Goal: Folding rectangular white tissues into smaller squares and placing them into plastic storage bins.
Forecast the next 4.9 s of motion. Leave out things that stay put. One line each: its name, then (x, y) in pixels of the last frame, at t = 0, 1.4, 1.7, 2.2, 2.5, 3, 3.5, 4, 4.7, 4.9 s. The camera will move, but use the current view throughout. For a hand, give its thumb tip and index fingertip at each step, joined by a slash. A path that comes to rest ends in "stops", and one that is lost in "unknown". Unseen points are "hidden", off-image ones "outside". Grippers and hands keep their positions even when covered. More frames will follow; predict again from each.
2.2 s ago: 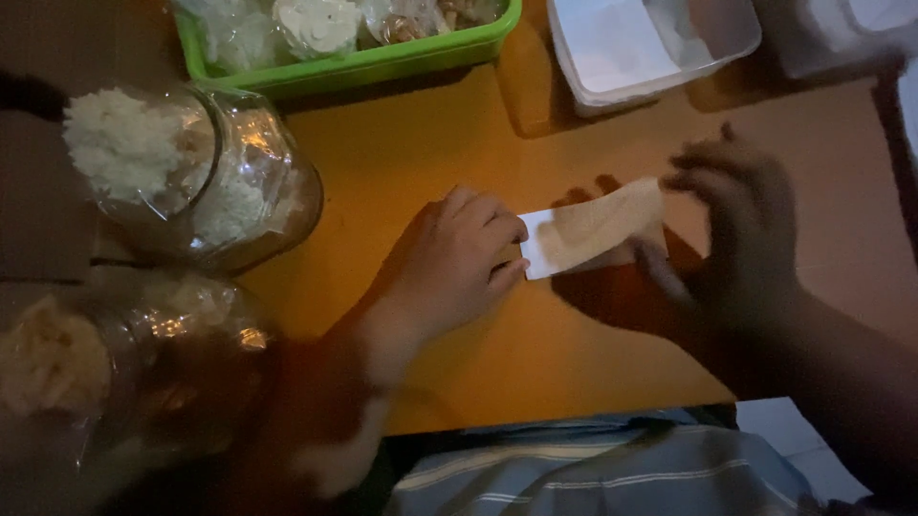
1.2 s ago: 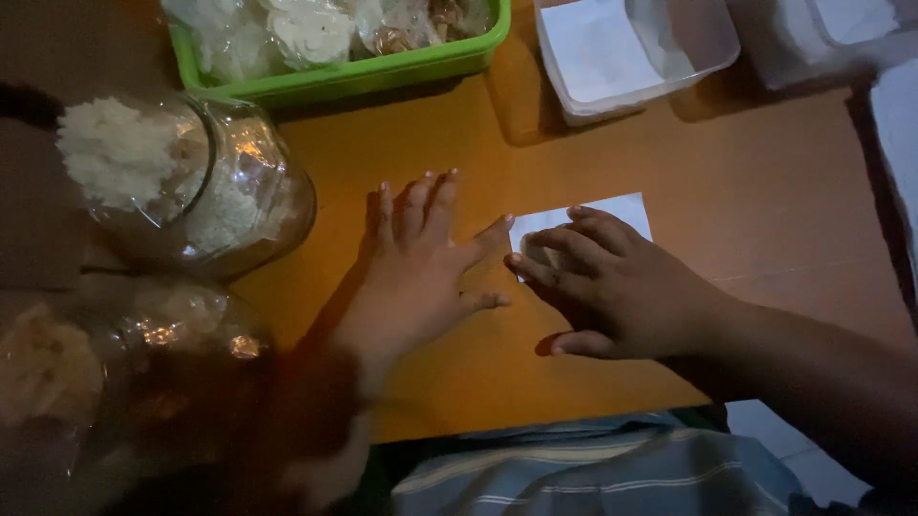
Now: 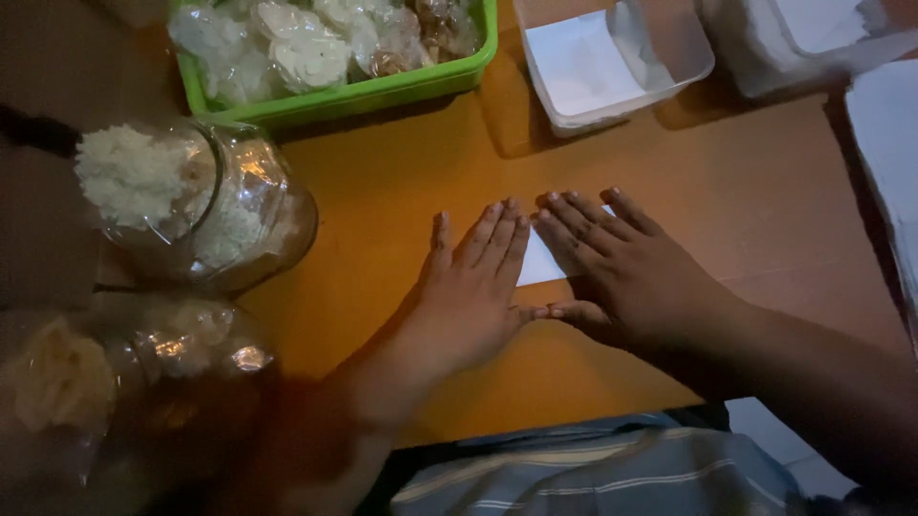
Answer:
white tissue: (556, 248) (574, 247) (579, 197) outside outside outside outside outside outside outside
left hand: (547, 306)/(528, 219) (533, 256)/(517, 228) (529, 204)/(524, 202) outside outside outside outside outside outside outside
right hand: (551, 313)/(538, 220) (592, 269)/(595, 235) (633, 200)/(623, 180) (719, 52)/(715, 40) (679, 82)/(684, 49) (645, 105)/(668, 72) (664, 102)/(684, 50) (654, 102)/(692, 27) (645, 119)/(677, 70) (658, 107)/(683, 56)

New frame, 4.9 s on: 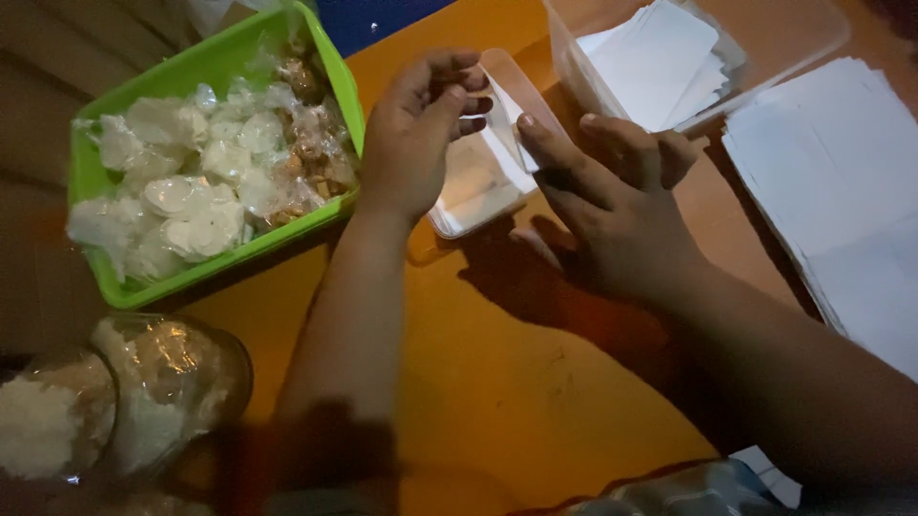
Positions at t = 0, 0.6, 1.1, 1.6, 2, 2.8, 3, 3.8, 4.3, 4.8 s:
white tissue: (506, 132) (498, 152) (495, 153) (498, 139) (501, 147) (489, 146) (484, 146) (493, 164) stops
left hand: (459, 92)/(475, 64) (449, 145)/(483, 96) (476, 144)/(488, 119) (445, 114)/(473, 95) (471, 122)/(491, 114) (450, 140)/(471, 106) (470, 159)/(473, 159) (503, 161)/(500, 150) (713, 308)/(723, 275) (771, 297)/(789, 237)
right hand: (515, 225)/(525, 174) (501, 260)/(500, 201) (512, 231)/(519, 168) (504, 233)/(508, 200) (495, 240)/(506, 192) (494, 235)/(495, 166) (498, 232)/(499, 158) (541, 200)/(544, 148) (780, 276)/(829, 218) (859, 317)/outside

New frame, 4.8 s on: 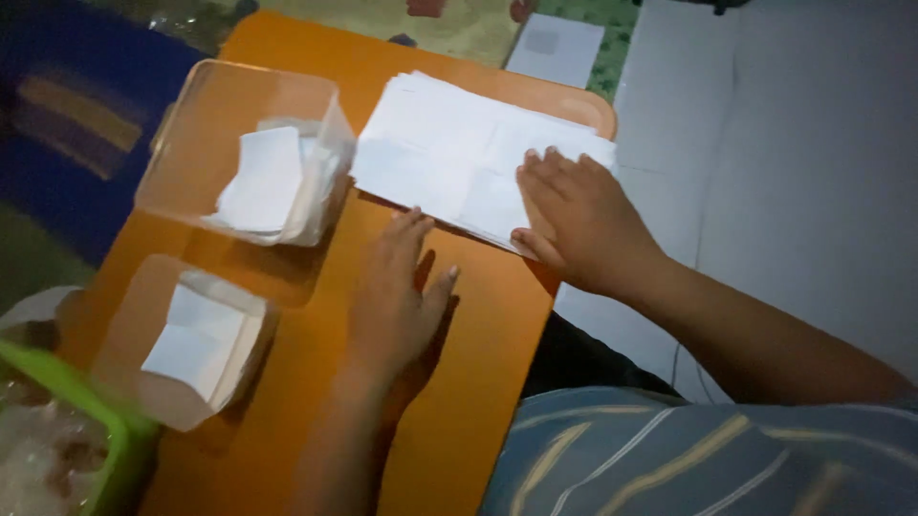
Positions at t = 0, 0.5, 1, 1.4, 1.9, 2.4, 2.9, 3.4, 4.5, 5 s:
white tissue: (480, 161) (476, 167) (434, 244) (352, 460) (367, 488) (370, 475) (373, 480) (398, 508) (401, 498) (402, 510)
left hand: (453, 266)/(428, 222) (474, 228)/(452, 176) (354, 299)/(359, 299) outside outside outside outside outside outside outside
right hand: (513, 231)/(518, 179) (536, 213)/(524, 184) (498, 261)/(477, 248) (412, 432)/(361, 436) (427, 470)/(355, 452) outside/(326, 457) (428, 462)/(357, 404) (491, 494)/(427, 490) (441, 439)/(416, 397) (429, 465)/(382, 447)

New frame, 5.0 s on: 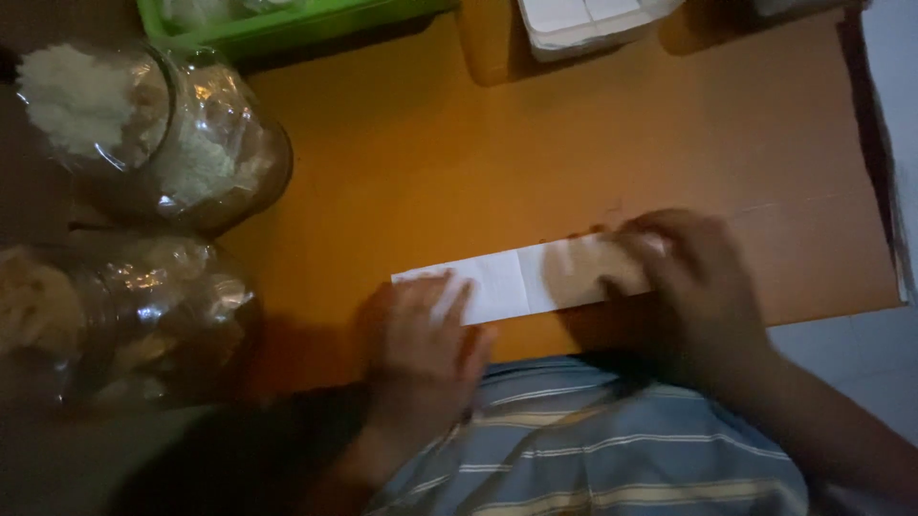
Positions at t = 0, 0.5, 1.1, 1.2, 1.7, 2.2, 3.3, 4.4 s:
white tissue: (522, 281) (531, 274) (535, 272) (527, 275) (516, 287) (497, 282) (555, 269) (556, 260)
left hand: (486, 325)/(463, 280) (526, 347)/(509, 272) (473, 333)/(437, 259) (464, 328)/(423, 257) (428, 302)/(393, 277) (436, 288)/(407, 254) (489, 298)/(486, 262) (500, 312)/(492, 254)
right hand: (623, 283)/(628, 230) (536, 357)/(525, 269) (606, 318)/(637, 217) (607, 318)/(635, 217) (563, 357)/(539, 298) (531, 349)/(517, 297) (600, 308)/(604, 254) (507, 360)/(489, 291)

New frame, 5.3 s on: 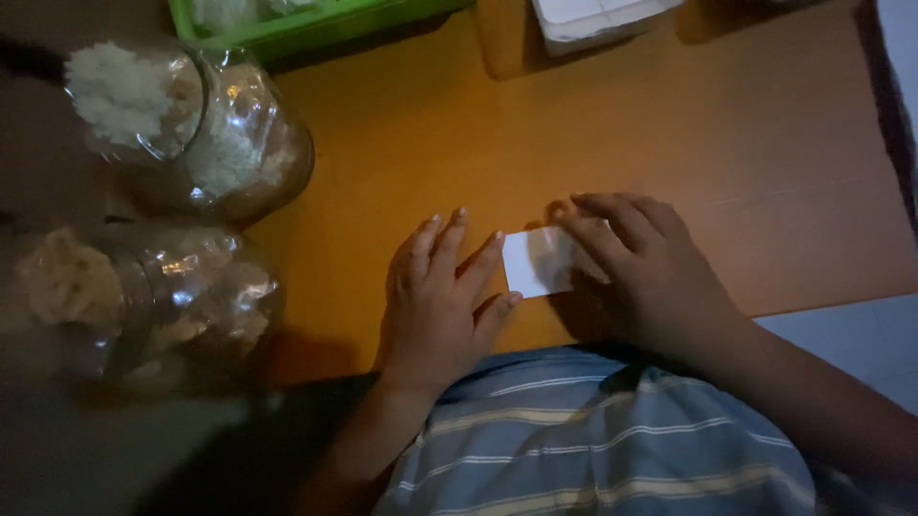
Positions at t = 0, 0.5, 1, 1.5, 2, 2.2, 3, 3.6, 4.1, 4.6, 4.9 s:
white tissue: (562, 258) (544, 258) (559, 110) outside outside outside outside outside stops
white tissue: (904, 72) (904, 72) (904, 72) (904, 72) (904, 72) (904, 72) (904, 72) (904, 72) (904, 72) outside outside
left hand: (516, 292)/(498, 235) (529, 277)/(495, 233) (536, 101)/(518, 96) outside outside outside outside outside outside outside outside
right hand: (576, 285)/(562, 221) (574, 264)/(568, 226) (620, 121)/(639, 83) outside outside outside (584, 17)/outside (719, 60)/outside outside outside outside

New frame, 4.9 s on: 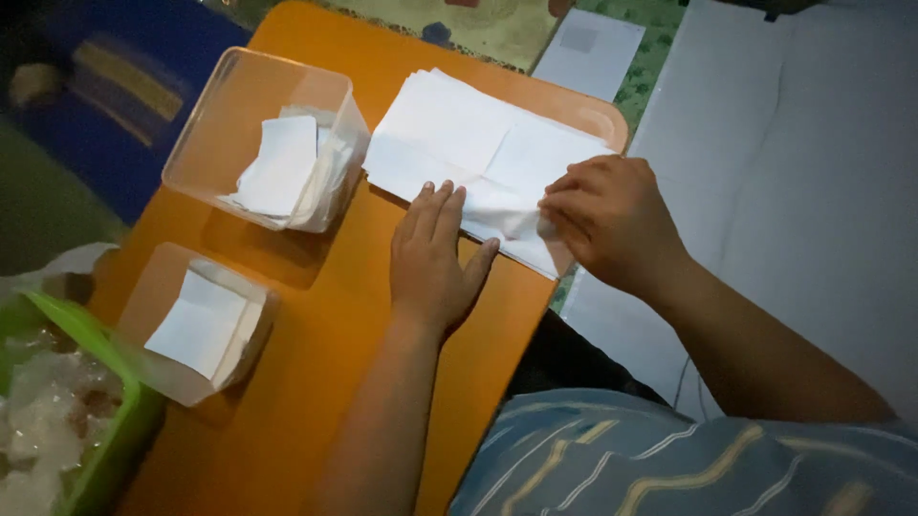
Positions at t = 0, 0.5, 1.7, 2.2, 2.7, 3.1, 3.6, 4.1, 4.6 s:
white tissue: (485, 169) (476, 160) (371, 449) (369, 445) (371, 446) (380, 463) (416, 509) (404, 468) (396, 470)
left hand: (491, 238)/(462, 193) (412, 225)/(420, 207) outside (375, 503)/(325, 463) outside/(293, 505) outside outside outside outside
right hand: (542, 208)/(541, 208) (559, 204)/(556, 206) (381, 410)/(381, 369) (378, 499)/(292, 481) (398, 454)/(346, 395) (457, 470)/(373, 430) (460, 467)/(427, 456) (464, 394)/(427, 376) (416, 419)/(389, 396)

